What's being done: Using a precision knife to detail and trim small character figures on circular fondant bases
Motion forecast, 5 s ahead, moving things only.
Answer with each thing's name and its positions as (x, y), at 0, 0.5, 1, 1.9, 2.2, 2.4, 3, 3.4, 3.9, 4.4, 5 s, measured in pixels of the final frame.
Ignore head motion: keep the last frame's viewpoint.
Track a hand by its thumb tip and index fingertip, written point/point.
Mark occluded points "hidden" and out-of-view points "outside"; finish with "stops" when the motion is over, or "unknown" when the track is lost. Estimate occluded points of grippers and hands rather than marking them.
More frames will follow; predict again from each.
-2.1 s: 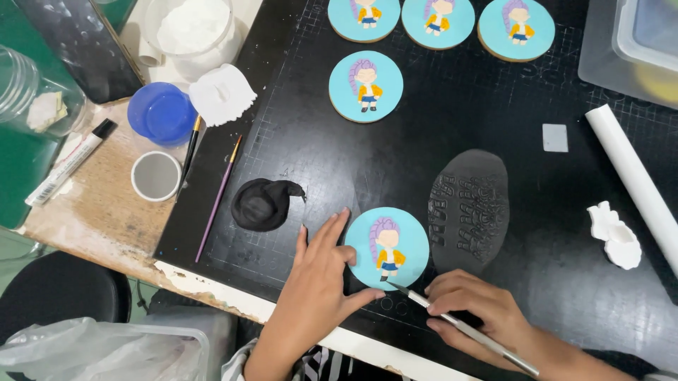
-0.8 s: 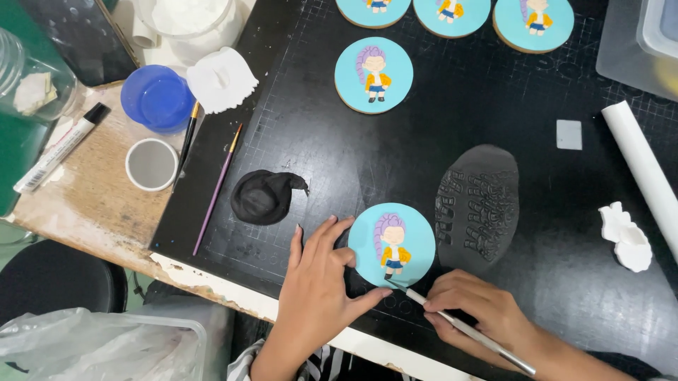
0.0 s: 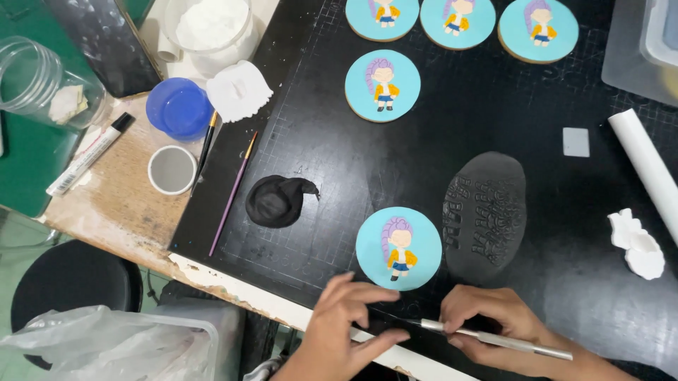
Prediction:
silver precision knife: (487, 338) (488, 319) (472, 321) (475, 318) (475, 317) (478, 316) (487, 311) (490, 343) (566, 302) (618, 210) (554, 169)
round turquoise fondant base with girl figure: (398, 249) (398, 249) (398, 249) (398, 249) (398, 249) (398, 249) (398, 249) (398, 249) (398, 249) (400, 247) (396, 224)
left hand: (405, 335)/(364, 328) (376, 314)/(348, 322) (367, 304)/(347, 310) (364, 301)/(346, 308) (365, 301)/(347, 306) (365, 300)/(347, 307) (366, 300)/(347, 308) (413, 340)/(399, 336) (351, 300)/(348, 284) (400, 293)/(362, 276) (389, 297)/(360, 284)
right hand: (448, 337)/(448, 332) (453, 319)/(448, 310) (437, 322)/(430, 304) (438, 317)/(431, 299) (440, 315)/(432, 298) (443, 311)/(434, 299) (453, 304)/(441, 297) (454, 343)/(444, 337) (560, 295)/(525, 305) (585, 194)/(599, 203) (513, 181)/(533, 152)

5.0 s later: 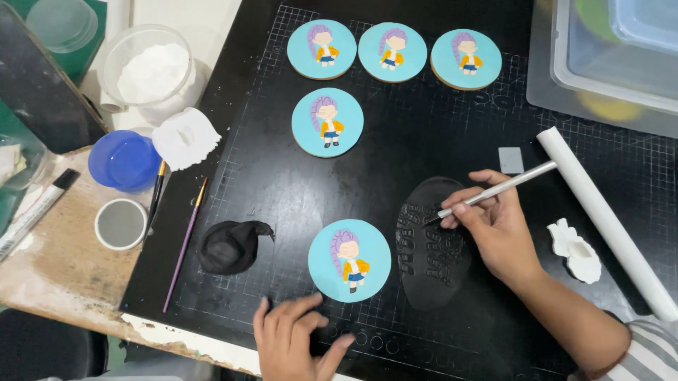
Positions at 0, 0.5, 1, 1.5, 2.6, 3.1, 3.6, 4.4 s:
silver precision knife: (490, 193) (482, 204) (476, 207) (474, 205) (500, 248) (483, 257) (480, 257) (495, 234)
left hand: (351, 334)/(322, 324) (356, 357)/(330, 362) (352, 354)/(331, 363) (349, 352)/(332, 363) (348, 351)/(332, 365) stops
right hand: (457, 207)/(471, 178) (443, 220)/(452, 185) (438, 222)/(446, 192) (438, 222)/(445, 188) (447, 247)/(475, 237) (432, 249)/(456, 256) (429, 246)/(451, 260) (447, 232)/(469, 225)

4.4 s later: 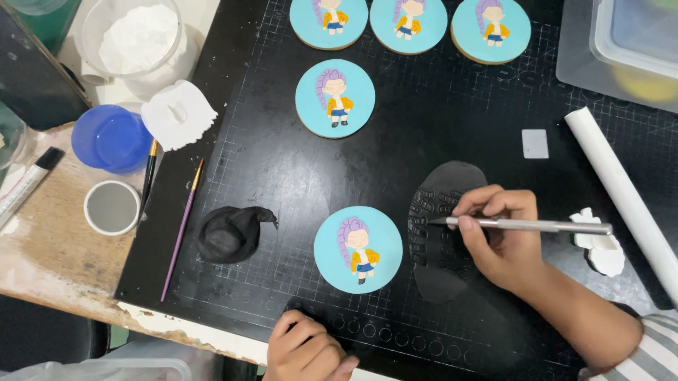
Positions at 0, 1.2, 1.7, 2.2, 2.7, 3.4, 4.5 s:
silver precision knife: (519, 224) (478, 217) (480, 214) (481, 211) (481, 217) (491, 214) (489, 210)
left hand: (351, 343)/(335, 362) (355, 357)/(332, 365) stops
right hand: (464, 220)/(491, 213) (444, 225)/(471, 182) (444, 222)/(477, 180) (444, 218)/(478, 179) (439, 223)/(456, 196) (443, 219)/(466, 203) (445, 219)/(459, 193)

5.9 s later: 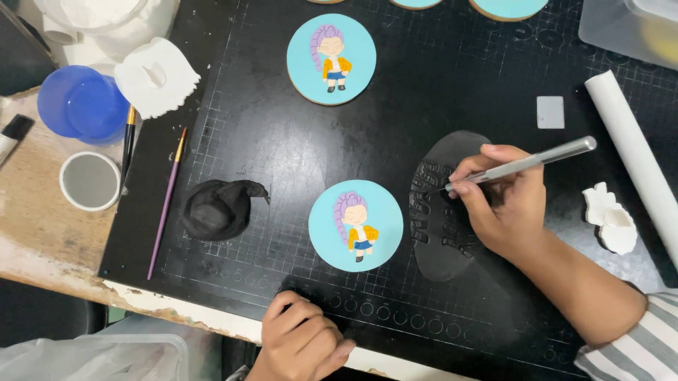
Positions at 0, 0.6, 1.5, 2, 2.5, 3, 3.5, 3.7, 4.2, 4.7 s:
silver precision knife: (516, 166) (525, 172) (457, 236) (456, 243) (454, 245) (453, 245) (454, 246) (456, 248) (459, 254) (452, 313)
tiny black fondant shoe: hidden (434, 216) (371, 257) (368, 259) (366, 262) (365, 261) (365, 262) (364, 261) (376, 262) (376, 262)
left hand: (351, 337)/(327, 347) (341, 346)/(326, 338) (384, 307)/(372, 286) (379, 303)/(366, 273) (377, 305)/(362, 271) (375, 303)/(361, 270) (375, 304)/(359, 270) (374, 302)/(360, 271) (372, 302)/(358, 276) (373, 326)/(377, 315)
right hand: (461, 182)/(485, 154) (466, 193)/(500, 177) (411, 243)/(439, 237) (407, 248)/(436, 242) (406, 251)/(434, 245) (403, 252)/(433, 246) (404, 252)/(433, 246) (407, 252)/(434, 247) (409, 254)/(434, 246) (435, 316)/(449, 308)

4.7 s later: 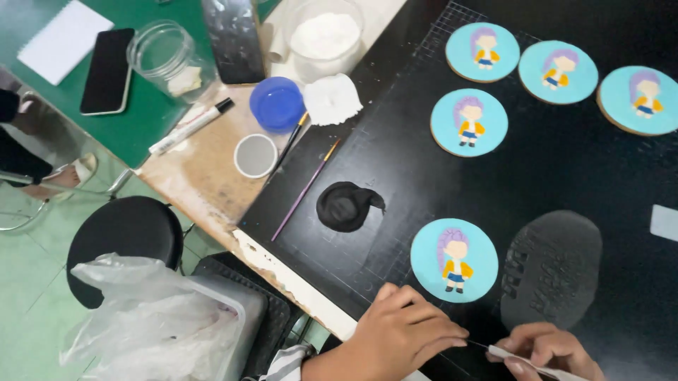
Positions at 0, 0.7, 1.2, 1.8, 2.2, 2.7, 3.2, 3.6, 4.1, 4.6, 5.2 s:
silver precision knife: (530, 365) (515, 369) (506, 368) (511, 366) (505, 366) (501, 366) (497, 367) (491, 371) outside outside (544, 379)
left hand: (462, 340)/(468, 332) (429, 300)/(413, 302) (456, 300)/(424, 280) (457, 316)/(426, 297) (476, 345)/(442, 339) (480, 344)/(443, 339) (479, 342)/(445, 336) (479, 341)/(444, 336) (475, 352)/(465, 323) (465, 345)/(461, 340) (484, 354)/(447, 347)
right hand: (510, 364)/(529, 359) (491, 369)/(500, 359) (484, 358)/(492, 351) (488, 348)/(501, 355) (483, 351)/(494, 354) (482, 353)/(495, 357) (479, 357)/(491, 355) (472, 360)/(480, 353) (500, 373)/outside (523, 380)/outside (502, 346)/(515, 355)

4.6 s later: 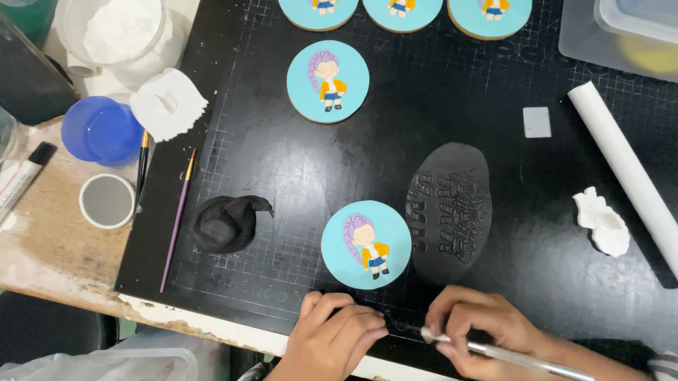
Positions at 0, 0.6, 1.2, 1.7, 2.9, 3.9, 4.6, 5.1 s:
silver precision knife: (498, 353) (460, 330) (485, 220) (461, 234) (460, 235) (501, 257) (473, 298) (469, 298)
left hand: (384, 326)/(379, 323) (402, 328)/(368, 335) (405, 329)/(373, 330) (404, 327)/(369, 327) (405, 325)/(372, 326) (398, 322)/(371, 325) (365, 308)/(364, 310) (367, 309)/(366, 314)
right hand: (438, 343)/(464, 352) (420, 310)/(432, 316) (455, 237)/(460, 231) (423, 253)/(429, 240) (419, 253)/(426, 237) (448, 268)/(467, 257) (416, 292)/(439, 286) (414, 291)/(437, 287)

